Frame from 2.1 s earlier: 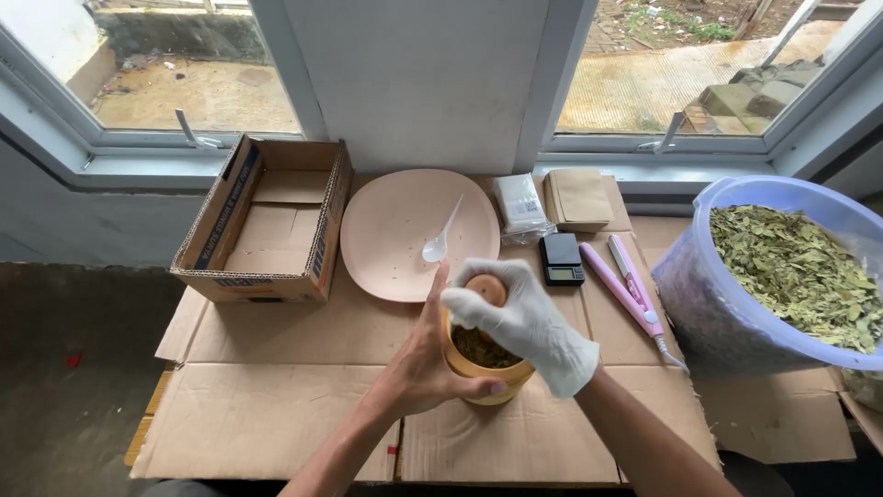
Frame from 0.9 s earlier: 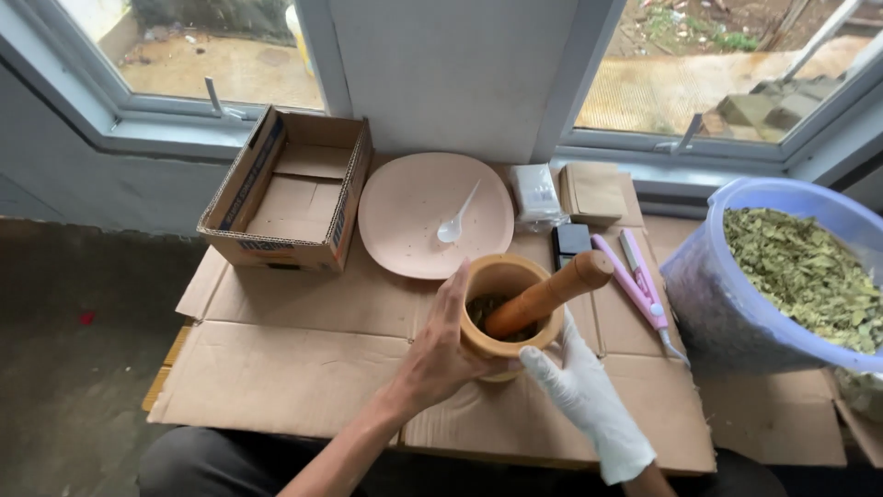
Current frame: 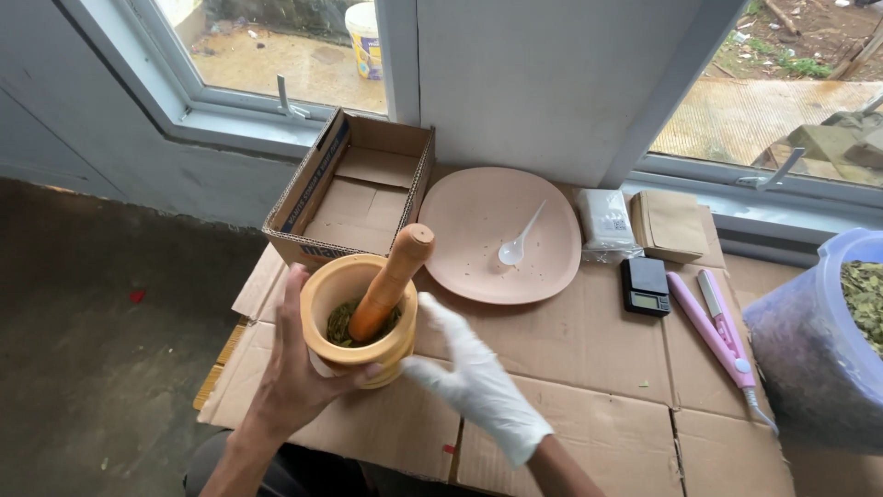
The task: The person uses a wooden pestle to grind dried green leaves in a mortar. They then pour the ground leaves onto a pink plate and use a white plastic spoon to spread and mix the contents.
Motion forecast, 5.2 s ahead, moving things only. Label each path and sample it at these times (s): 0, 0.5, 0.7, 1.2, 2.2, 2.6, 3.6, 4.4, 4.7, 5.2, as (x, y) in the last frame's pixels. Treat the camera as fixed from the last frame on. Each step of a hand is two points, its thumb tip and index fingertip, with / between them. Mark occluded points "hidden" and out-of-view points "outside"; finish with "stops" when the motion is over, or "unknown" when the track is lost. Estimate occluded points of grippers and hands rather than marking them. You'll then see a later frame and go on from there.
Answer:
wooden mortar: (359, 323) (355, 321) (355, 321) (355, 321) (360, 319) (375, 316) (374, 314) (366, 335) (389, 325) (404, 328)
wooden pestle: (390, 283) (386, 284) (386, 284) (386, 284) (395, 288) (482, 253) (443, 281) (429, 241) stops
pink plate: (499, 236) (503, 234) (503, 241) (530, 329) (534, 337) stops
white plastic spoon: (517, 243) (523, 243) (528, 249) (560, 346) (560, 346) (560, 346) (560, 346) (560, 346) (531, 345) (522, 304)
ground green leaves: (349, 324) (345, 323) (345, 323) (345, 323) (350, 320) (372, 318) (372, 319) (369, 342) (385, 335) (395, 338)
left hand: (376, 374)/(297, 273) (507, 317)/(505, 277) (508, 325)/(495, 290) (530, 416)/(511, 388) (381, 356)/(306, 269) (398, 354)/(324, 262) (394, 356)/(340, 263) (384, 390)/(323, 274) (412, 395)/(325, 272) (429, 394)/(351, 273)
right hand: (402, 362)/(424, 292) (552, 283)/(581, 269) (549, 293)/(583, 274) (577, 404)/(621, 368) (384, 287)/(394, 272) (500, 236)/(517, 212) (446, 309)/(452, 283) (528, 349)/(488, 290) (565, 351)/(552, 335) (561, 338)/(542, 338)

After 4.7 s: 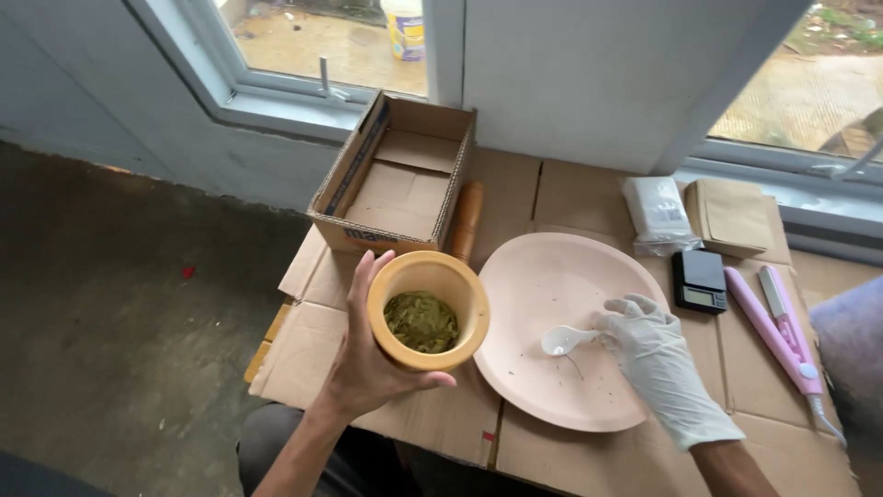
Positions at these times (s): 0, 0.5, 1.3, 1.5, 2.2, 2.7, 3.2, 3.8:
wooden mortar: (425, 312) (440, 315) (451, 322) (444, 330) (448, 325) (460, 329) (462, 324) (464, 322)
white plastic spoon: (573, 338) (574, 300) (489, 304) (462, 325) (485, 329) (501, 338) (551, 333) (563, 329)
ground green leaves: (421, 322) (431, 325) (443, 326) (447, 330) (466, 317) (486, 326) (505, 323) (539, 323)
left hand: (450, 384)/(366, 258) (468, 384)/(393, 260) (482, 391)/(405, 264) (490, 394)/(421, 275) (495, 387)/(435, 277) (518, 391)/(470, 287) (524, 388)/(483, 279) (527, 379)/(488, 277)
right hand: (603, 344)/(590, 327) (605, 333)/(584, 331) (496, 334)/(481, 305) (452, 339)/(432, 328) (485, 366)/(464, 350) (498, 377)/(472, 352) (529, 354)/(584, 384) (557, 391)/(538, 355)

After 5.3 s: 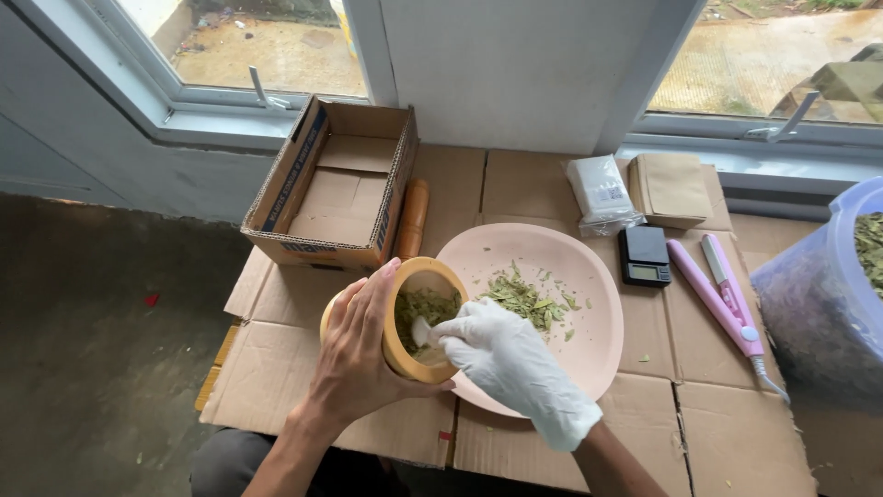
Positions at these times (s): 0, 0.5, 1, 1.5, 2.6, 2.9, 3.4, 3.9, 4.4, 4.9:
wooden mortar: (407, 320) (389, 325) (401, 301) (446, 284) (471, 291) (468, 290) (469, 289) (452, 282) (447, 283) (458, 281)
white plastic spoon: (425, 333) (390, 303) (427, 303) (489, 283) (477, 269) (473, 282) (476, 291) (497, 300) (508, 284) (510, 300)
left hand: (458, 381)/(395, 277) (428, 394)/(384, 263) (450, 367)/(402, 241) (504, 347)/(499, 232) (512, 340)/(478, 248) (512, 342)/(475, 255) (514, 335)/(480, 256) (499, 337)/(507, 250) (498, 334)/(511, 248) (508, 332)/(507, 246)
right hand: (447, 343)/(428, 343) (402, 316)/(390, 305) (447, 302)/(435, 298) (476, 293)/(463, 268) (483, 280)/(477, 284) (504, 282)/(483, 277) (480, 301)/(463, 295) (505, 313)/(492, 298) (524, 294)/(515, 280) (537, 302)/(525, 291)

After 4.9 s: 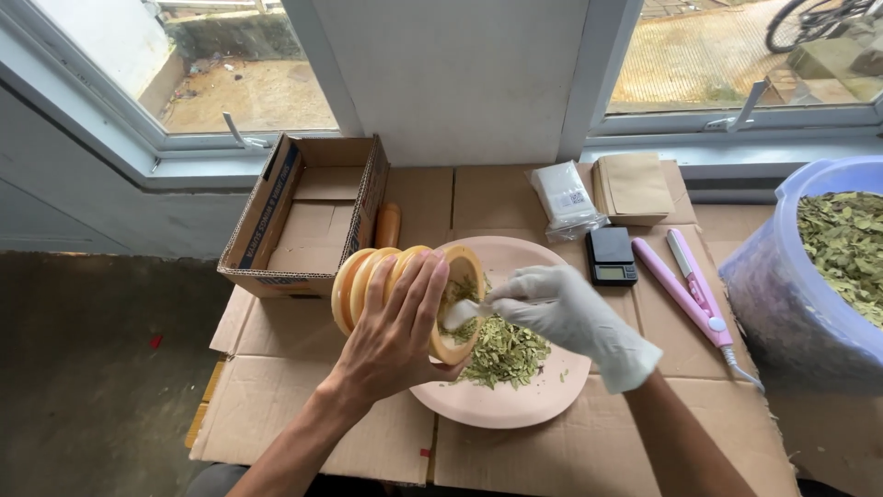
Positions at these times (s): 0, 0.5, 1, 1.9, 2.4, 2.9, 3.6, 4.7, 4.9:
wooden mortar: (410, 300) (406, 300) (407, 300) (410, 315) (408, 311) (402, 309) (390, 306) (397, 304) (400, 304)
white plastic spoon: (466, 312) (473, 291) (470, 307) (423, 315) (428, 322) (460, 317) (473, 316) (484, 309) (476, 317)
left hand: (467, 343)/(447, 263) (463, 343)/(456, 266) (465, 345)/(457, 269) (464, 363)/(404, 298) (465, 362)/(419, 292) (456, 354)/(450, 281) (443, 358)/(447, 271) (448, 359)/(455, 267) (457, 355)/(458, 267)
right hand: (492, 313)/(482, 302) (503, 288)/(498, 285) (491, 304)/(489, 295) (441, 319)/(439, 322) (443, 329)/(444, 336) (485, 331)/(474, 327) (502, 324)/(493, 313) (517, 289)/(511, 295) (509, 295)/(504, 299)

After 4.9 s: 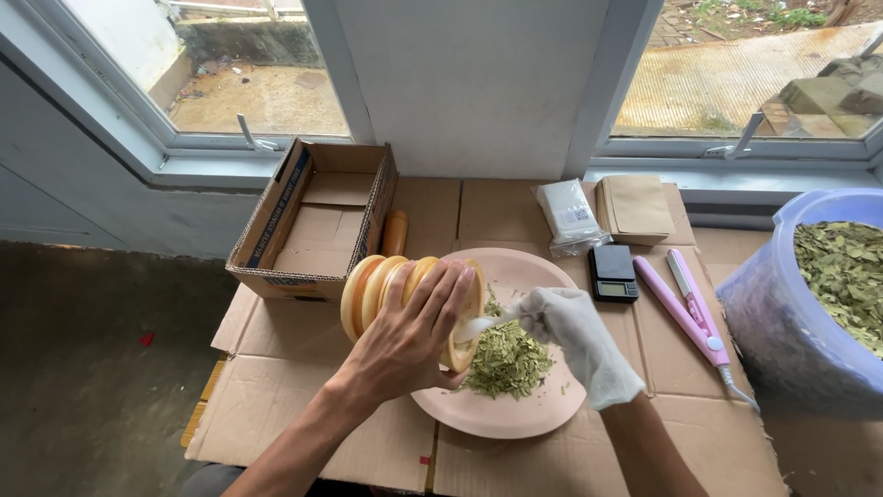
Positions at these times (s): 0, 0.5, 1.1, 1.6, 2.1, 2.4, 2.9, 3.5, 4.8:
wooden mortar: (413, 308) (422, 314) (409, 322) (417, 314) (427, 294) (427, 295) (419, 297) (417, 291) (399, 346)
white plastic spoon: (484, 324) (464, 302) (445, 328) (489, 299) (524, 311) (519, 308) (486, 327) (504, 295) (415, 332)
left hand: (464, 361)/(473, 273) (480, 365)/(454, 294) (458, 378)/(422, 305) (461, 365)/(488, 286) (453, 365)/(519, 295) (452, 360)/(516, 293) (460, 351)/(486, 283) (450, 354)/(496, 286) (438, 409)/(365, 324)
right hand: (517, 304)/(512, 308) (472, 297)/(457, 297) (473, 319)/(458, 333) (461, 310)/(459, 310) (529, 306)/(529, 319) (535, 305)/(534, 309) (524, 313)/(518, 317) (503, 291)/(503, 302) (441, 345)/(435, 329)

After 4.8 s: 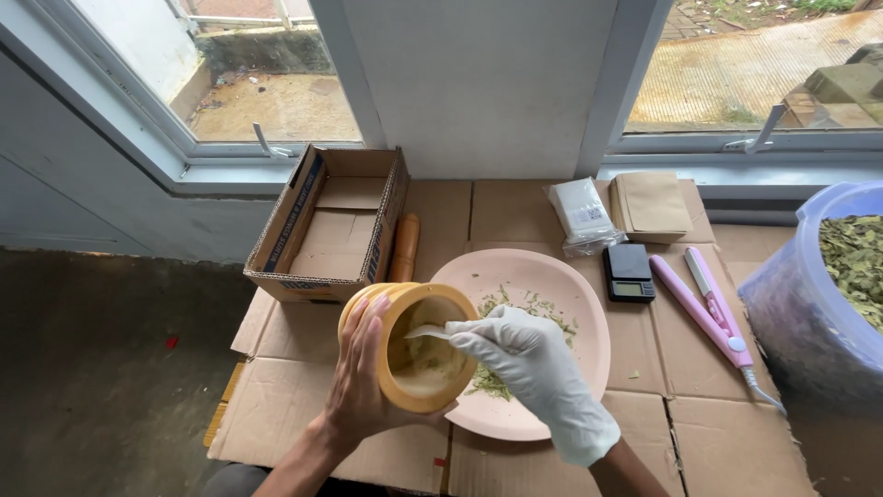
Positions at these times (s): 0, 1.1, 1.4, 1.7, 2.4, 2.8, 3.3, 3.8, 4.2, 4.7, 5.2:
wooden mortar: (415, 345) (309, 346) stops
white plastic spoon: (430, 331) (342, 323) (342, 322) (342, 322) (342, 322) (331, 354) (320, 341) (512, 360) (518, 354) (539, 337) (540, 344)
left hand: (455, 407)/(381, 323) (351, 369)/(239, 334) (360, 423)/(262, 397) (450, 431)/(435, 411) (410, 389)/(354, 359) (289, 345)/(264, 287) (290, 321)/(294, 287) (438, 340)/(441, 320) (444, 342)/(448, 325) stops
right hand: (456, 343)/(450, 328) (527, 366)/(527, 330) (554, 349)/(547, 324) (590, 370)/(586, 335) (380, 325)/(389, 281) (299, 302)/(296, 278) (312, 318)/(314, 323) (542, 381)/(531, 367) (557, 406)/(530, 374) (564, 376)/(554, 381) (565, 386)/(561, 377)

